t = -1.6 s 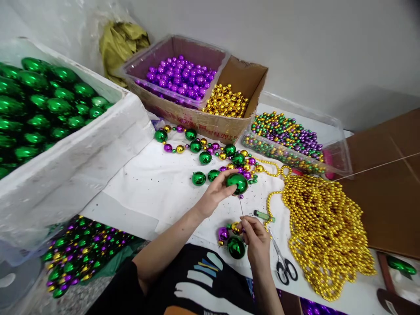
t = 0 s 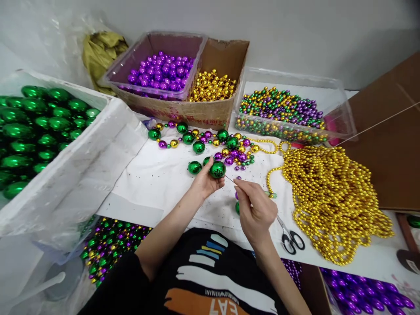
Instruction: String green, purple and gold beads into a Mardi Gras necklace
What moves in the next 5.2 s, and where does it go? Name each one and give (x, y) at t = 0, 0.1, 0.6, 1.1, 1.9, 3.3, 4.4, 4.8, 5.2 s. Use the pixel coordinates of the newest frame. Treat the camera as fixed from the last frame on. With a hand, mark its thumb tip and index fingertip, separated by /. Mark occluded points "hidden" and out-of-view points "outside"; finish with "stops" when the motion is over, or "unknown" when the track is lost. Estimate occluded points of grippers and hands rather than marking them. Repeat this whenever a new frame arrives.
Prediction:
large green oval bead: (218, 170) (217, 171) (217, 172) (218, 172) (227, 176) (230, 197) (218, 199) stops
long beading needle: (231, 180) (231, 181) (234, 179) (233, 179) hidden (256, 173) (255, 179) (256, 181) (237, 185)
small gold bead: hidden hidden hidden hidden hidden hidden hidden (241, 161) (226, 162)
left hand: (213, 156)/(221, 168) (212, 156)/(222, 167) (209, 158)/(221, 168) (211, 157)/(223, 169) (221, 160)/(231, 172) (241, 207)/(247, 193) (237, 161)/(240, 165) (242, 163)/(242, 162) (225, 161)/(227, 157)
right hand: (239, 189)/(233, 183) (237, 187)/(230, 181) (240, 182)/(233, 175) (239, 183)/(231, 175) (246, 187)/(239, 178) (242, 181)/(238, 183) (253, 195)/(252, 195) (256, 198)/(254, 200) (246, 206)/(244, 205)

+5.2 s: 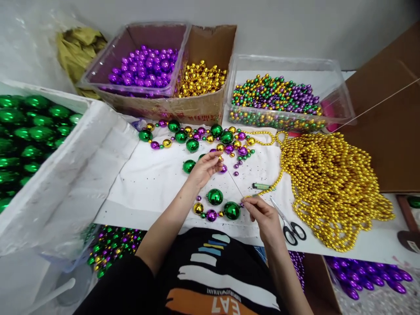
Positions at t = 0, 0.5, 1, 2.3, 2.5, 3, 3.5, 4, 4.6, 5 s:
long beading needle: (234, 182) (232, 182) (230, 181) (228, 188) (228, 185) (232, 187) (237, 191) (233, 188) (225, 183) (223, 184)
small gold bead: (220, 159) (217, 160) (222, 162) (238, 203) (236, 201) (237, 200) (240, 202) (240, 201) (236, 196) (234, 200)
medium purple oval bead: (223, 169) (223, 169) (223, 169) (208, 160) (211, 161) (204, 168) (195, 175) (190, 168) (201, 166) (208, 168)
left hand: (219, 158)/(221, 154) (218, 161)/(218, 154) (223, 163)/(217, 147) (207, 150)/(213, 157) (209, 152)/(217, 158) (215, 162)/(222, 162) (224, 177)/(225, 168) (213, 164)/(220, 164) (211, 156)/(209, 162) (209, 153)/(208, 165)
right hand: (244, 202)/(242, 201) (244, 204)/(242, 203) (237, 198)/(236, 199) (240, 210)/(238, 211) (238, 207)/(237, 208) (237, 204)/(238, 205) (240, 205)/(239, 208) (241, 206)/(241, 208) (240, 202)/(237, 203) (236, 203)/(231, 195)

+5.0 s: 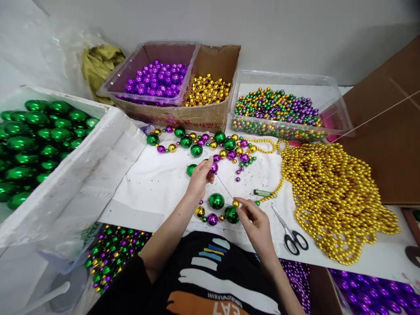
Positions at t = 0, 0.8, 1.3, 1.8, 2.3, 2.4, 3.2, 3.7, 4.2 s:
long beading needle: (225, 188) (232, 186) (229, 180) (232, 181) (239, 184) (239, 184) (237, 182) stops
small gold bead: (236, 204) (227, 182) (241, 202) (262, 203) (246, 195) (246, 197) (238, 192) (235, 189) (233, 189)
left hand: (213, 157)/(211, 168) (215, 154)/(210, 167) (216, 152)/(209, 158) (211, 153)/(211, 166) (211, 156)/(216, 171) stops
right hand: (237, 207)/(232, 199) (232, 197)/(236, 182) (229, 202)/(240, 177) (250, 194)/(251, 194) (248, 193)/(243, 187) (250, 195)/(243, 187) (244, 191)/(237, 182) stops

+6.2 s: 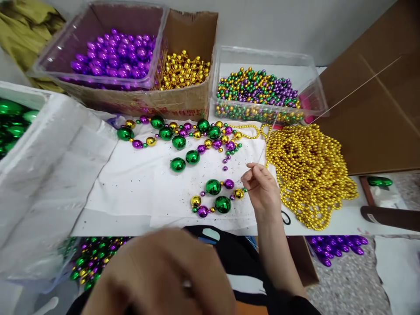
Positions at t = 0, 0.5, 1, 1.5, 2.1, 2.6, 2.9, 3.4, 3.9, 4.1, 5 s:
long beading needle: (268, 140) (309, 130) (250, 160) (239, 164) (226, 176) (225, 176) (225, 176) (232, 168) (230, 175) (225, 174) (226, 174)
medium purple oval bead: (229, 184) (220, 186) (213, 187) stops
small green bead: hidden hidden hidden (225, 149) (211, 151) (210, 153) (210, 152) (231, 161) (236, 187) (234, 189) (230, 186)
medium gold oval bead: (209, 144) (209, 144) (209, 144) (209, 144) (209, 144) (209, 144) (209, 144) (208, 144) (211, 144) (210, 146) (216, 154)
left hand: (191, 262)/(218, 240) (223, 190)/(223, 184) (220, 161)/(224, 162) (225, 152)/(227, 150) (210, 150)/(213, 149) (210, 152)/(212, 150) (210, 153)/(212, 150) (209, 145)/(209, 144) (213, 141)/(210, 143) (210, 143)/(208, 146) (218, 160)/(214, 149)
right hand: (253, 166)/(248, 166) (273, 164)/(266, 166) (249, 176)/(246, 174) (244, 184)/(242, 177) (239, 196)/(233, 187) (238, 196)/(232, 188) (239, 195)/(233, 187) (238, 190)/(237, 188) (237, 194)/(236, 193) (236, 196)/(235, 194) (232, 192)/(231, 190)

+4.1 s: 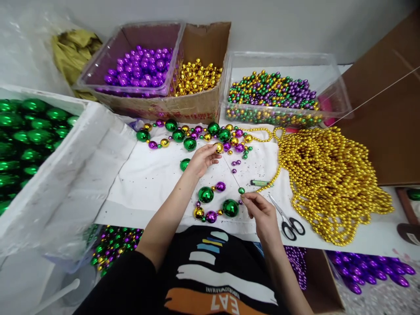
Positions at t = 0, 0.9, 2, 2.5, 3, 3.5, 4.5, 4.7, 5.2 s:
long beading needle: (234, 176) (234, 176) (251, 168) (254, 170) (253, 169) (251, 169) (236, 178) (239, 173) (238, 173)
small green bead: (241, 191) (238, 188) (254, 190) (256, 189) (257, 189) (254, 189) (241, 190) stops
medium gold oval bead: (219, 148) (224, 155) (252, 179) (254, 178) (255, 178) (252, 178) (237, 180) stops
small purple bead: (234, 163) (234, 163) (234, 163) (234, 163) (234, 163) (235, 162) (231, 162) (237, 168) (237, 171)
left hand: (219, 145)/(218, 148) (226, 161)/(223, 150) (242, 157)/(247, 158) (240, 158)/(245, 157) (232, 155)/(241, 154) (236, 164)/(237, 163) (232, 162)/(233, 160) (228, 157)/(230, 158) (197, 154)/(199, 149)
right hand: (243, 198)/(243, 197) (240, 194)/(239, 192) (254, 196)/(254, 196) (256, 195)/(255, 196) (256, 195)/(255, 195) (254, 195)/(253, 195) (242, 196)/(242, 196) (244, 193)/(243, 193) (242, 196)/(243, 196)

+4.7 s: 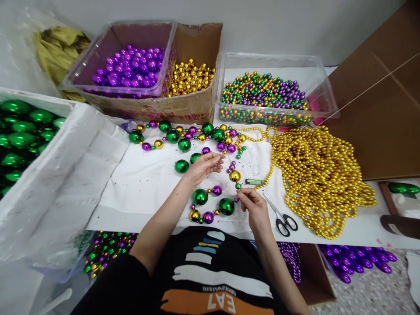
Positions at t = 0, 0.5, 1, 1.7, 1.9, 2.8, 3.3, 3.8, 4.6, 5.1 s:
long beading needle: (234, 173) (233, 173) (229, 174) (240, 164) (258, 163) (212, 179) (215, 177) (220, 178) (216, 178) (215, 176)
small green bead: (238, 186) (237, 189) (235, 191) (244, 184) (258, 188) (226, 199) (224, 193) stops
medium gold oval bead: (235, 176) (234, 179) (232, 181) (241, 171) (258, 175) (220, 190) (218, 184) (223, 186) (222, 189) (220, 186)
small purple bead: (232, 168) (232, 170) (229, 172) (239, 161) (257, 164) (214, 182) (214, 176) (220, 179) (218, 182) (216, 178)
large green oval bead: (196, 158) (196, 158) (200, 154) (192, 149) (191, 151) (196, 156) (201, 160) (206, 167) (202, 166) (199, 164)
left hand: (222, 158)/(224, 158) (192, 155)/(193, 150) (206, 157)/(199, 147) (177, 140)/(190, 135) (179, 142)/(192, 138) (196, 159)/(195, 144) (209, 169)/(189, 138) (208, 176)/(206, 152) (207, 171)/(201, 157) (196, 165)/(200, 153)
right hand: (238, 192)/(238, 192) (237, 196)/(238, 195) (235, 198)/(236, 197) (244, 191)/(246, 190) (256, 196)/(259, 194) (228, 205)/(228, 204) (225, 199)/(226, 198) stops

